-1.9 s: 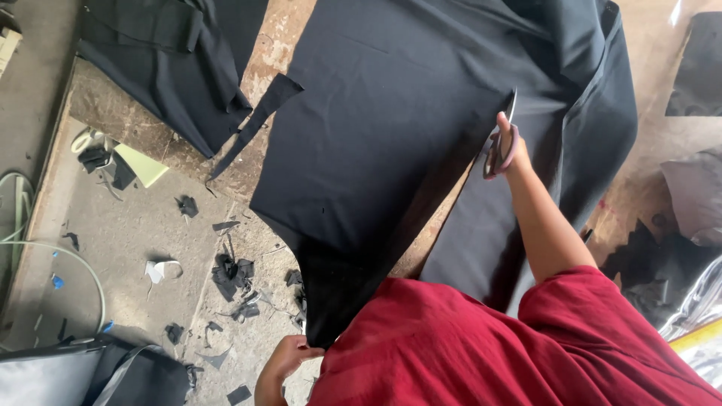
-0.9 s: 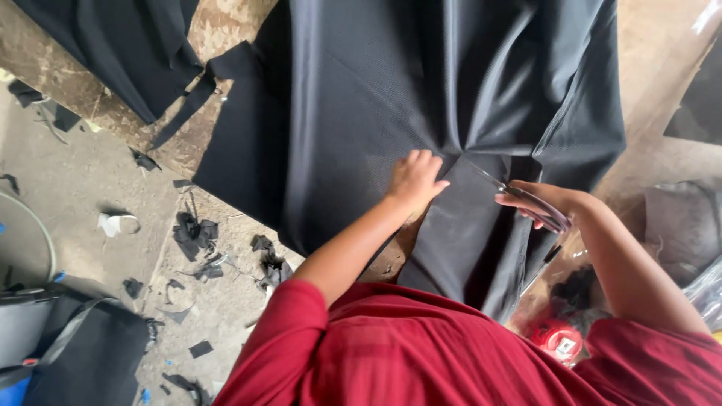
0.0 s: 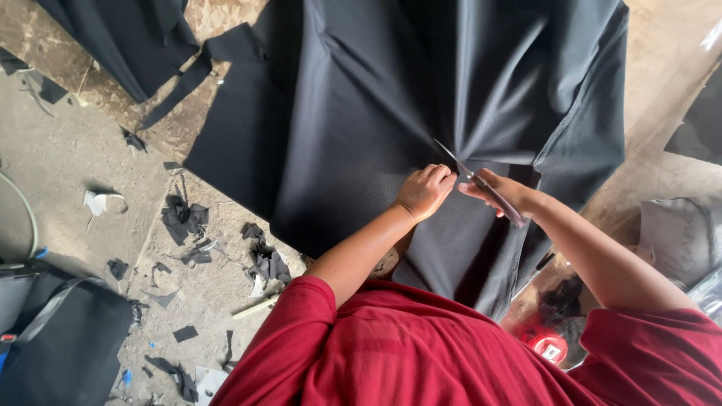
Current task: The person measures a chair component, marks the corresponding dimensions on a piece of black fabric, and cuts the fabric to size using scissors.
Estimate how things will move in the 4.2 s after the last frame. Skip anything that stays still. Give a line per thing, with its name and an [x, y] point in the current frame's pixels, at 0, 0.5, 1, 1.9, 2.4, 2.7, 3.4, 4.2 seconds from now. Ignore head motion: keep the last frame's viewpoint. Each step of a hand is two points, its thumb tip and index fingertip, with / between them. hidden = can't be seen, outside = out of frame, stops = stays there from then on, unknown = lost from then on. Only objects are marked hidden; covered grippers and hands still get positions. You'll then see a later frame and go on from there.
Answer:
large scissors with dark handles: [483, 185] [461, 164] [448, 151] [439, 152] [402, 149] [397, 153] [372, 134] [319, 105]
black fabric panel: [316, 158] [311, 157] [314, 158] [303, 185] [297, 188] [294, 189] [295, 183] [287, 179]
left hand: [452, 179]/[452, 180] [447, 184]/[449, 185] [449, 193]/[450, 192] [223, 235]/[215, 245] [386, 200]/[378, 189] [380, 209]/[378, 200] [378, 212]/[379, 202] [373, 217]/[376, 207]
right hand: [459, 187]/[471, 190] [441, 169]/[453, 172] [431, 155]/[445, 163] [416, 160]/[431, 164] [380, 157]/[396, 163] [376, 162]/[395, 163] [350, 144]/[372, 146] [298, 117]/[322, 118]

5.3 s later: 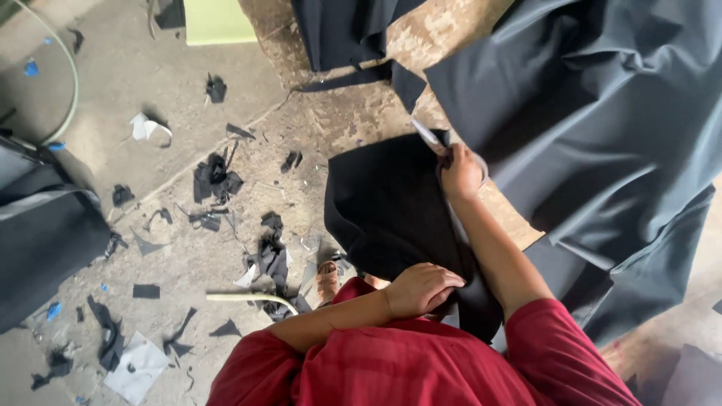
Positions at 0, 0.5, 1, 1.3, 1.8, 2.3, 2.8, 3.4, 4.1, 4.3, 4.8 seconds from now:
large scissors with dark handles: [443, 152] [647, 82] [607, 284] [423, 253] [374, 289] [419, 289] [377, 282] [365, 291] [381, 274] [384, 275] [405, 252]
black fabric panel: [400, 214] [434, 138] [497, 120] [404, 92] [414, 86] [403, 104] [394, 111] [390, 124] [390, 121] [388, 120] [393, 115]
left hand: [452, 289]/[463, 282] [443, 43]/[437, 60] [372, 23]/[375, 41] [333, 110]/[329, 110] [478, 150]/[491, 127] [384, 255]/[403, 241] [393, 248]/[404, 237] [382, 253]/[382, 254] [380, 255]/[384, 255] [380, 252]/[384, 253] [379, 250]/[382, 250]
right hand: [444, 165]/[455, 147] [594, 59]/[607, 56] [558, 246]/[607, 262] [409, 235]/[429, 248] [368, 271]/[385, 285] [409, 278]/[417, 284] [371, 272]/[370, 275] [358, 278]/[357, 283] [375, 263]/[371, 272] [380, 263]/[373, 270] [399, 241]/[396, 248]

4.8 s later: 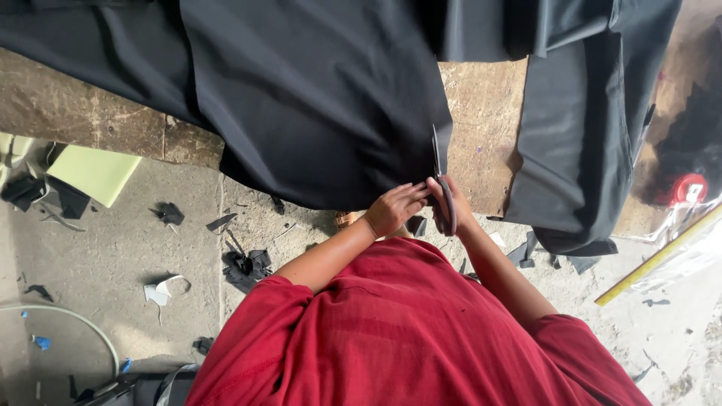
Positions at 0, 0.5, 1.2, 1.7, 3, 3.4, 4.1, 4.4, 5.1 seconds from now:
large scissors with dark handles: [440, 180] [436, 151] [432, 120] [430, 92] [460, 93] [402, 101] [670, 48] [431, 207] [369, 239]
black fabric panel: [322, 96] [315, 101] [311, 98] [310, 97] [283, 142] [269, 132] outside [344, 64] [345, 81]
left hand: [426, 204]/[427, 201] [419, 227]/[426, 206] [414, 215]/[422, 207] [411, 219]/[419, 211] [197, 358]/[182, 343] [82, 313]/[78, 316] unknown
right hand: [427, 179]/[429, 184] [415, 148]/[420, 156] [411, 109]/[419, 123] [407, 78]/[410, 94] [443, 90]/[447, 95] [399, 113]/[410, 95] [628, 25]/[665, 13] [405, 201]/[421, 195] [353, 240]/[362, 242]

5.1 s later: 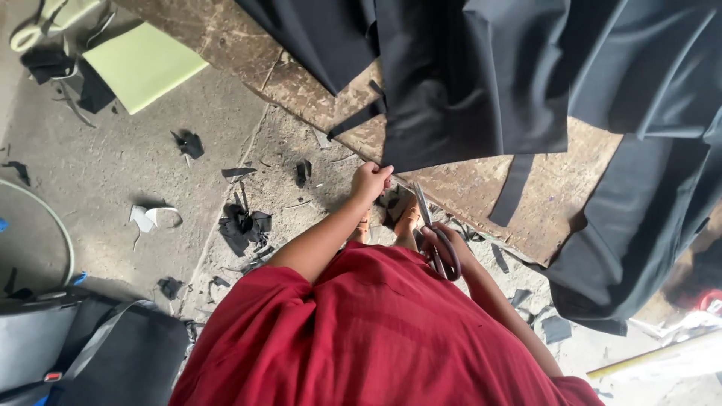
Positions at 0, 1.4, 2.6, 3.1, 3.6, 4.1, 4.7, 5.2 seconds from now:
large scissors with dark handles: [432, 232] [390, 193] [490, 121] [558, 138] [417, 156] [184, 186] outside outside
black fabric panel: [468, 79] [453, 77] [464, 61] [461, 46] [452, 50] [141, 306] outside outside
left hand: [393, 169]/[387, 173] [377, 195]/[377, 180] [384, 181]/[369, 188] [400, 182]/[383, 185] [347, 183]/[339, 173] [40, 398]/outside outside outside
right hand: [420, 228]/[420, 233] [381, 181]/[381, 195] [487, 136]/[497, 125] [547, 145]/[564, 132] [560, 33]/[578, 0] [213, 226]/[181, 197] outside outside

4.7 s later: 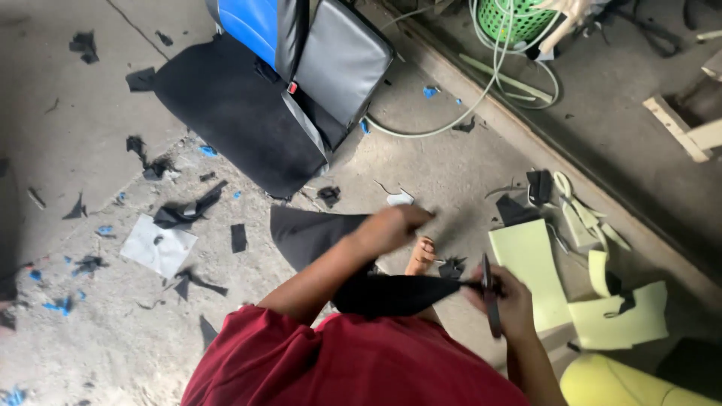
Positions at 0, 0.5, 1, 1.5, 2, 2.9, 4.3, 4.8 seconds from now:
large scissors with dark handles: [490, 293] [561, 81] outside outside outside outside outside outside
black fabric panel: [367, 271] [469, 104] outside outside outside outside outside outside
left hand: [406, 228]/[432, 216] [513, 114]/[536, 97] outside outside outside outside outside outside
right hand: [462, 291]/[475, 275] [525, 105]/[535, 80] outside outside outside outside outside outside

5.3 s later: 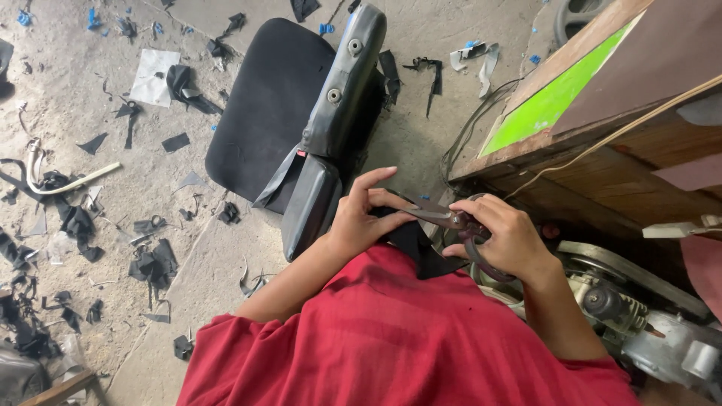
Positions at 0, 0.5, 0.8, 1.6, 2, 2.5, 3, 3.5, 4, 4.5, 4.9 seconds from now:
large scissors with dark handles: [460, 223] [470, 224] [469, 202] [416, 59] [397, 38] [388, 31] [394, 31] [399, 15] outside outside outside
black fabric panel: [415, 241] [426, 239] [431, 213] [382, 90] [387, 87] [391, 84] [395, 82] [404, 58] outside outside outside
black, blue and grey car seat: [302, 126] [302, 126] [302, 126] [291, 63] [293, 70] [289, 50] [297, 83] [306, 58] [316, 42] [322, 43] [313, 50]
left hand: [413, 214]/[395, 168] [421, 214]/[402, 199] [421, 178]/[394, 166] [358, 93]/[345, 83] [350, 109]/[330, 68] [334, 91]/[318, 51] [296, 138]/[316, 148] [309, 102]/[321, 112] [344, 75]/[357, 85] [366, 46]/[374, 49] [366, 45]/[366, 47]
right hand: [439, 250]/[449, 207] [452, 251]/[464, 214] [448, 231]/[451, 196] [409, 71]/[406, 45] [387, 49]/[386, 41] [385, 48]/[382, 39] [393, 47]/[387, 40] [406, 24]/[394, 24] outside outside outside

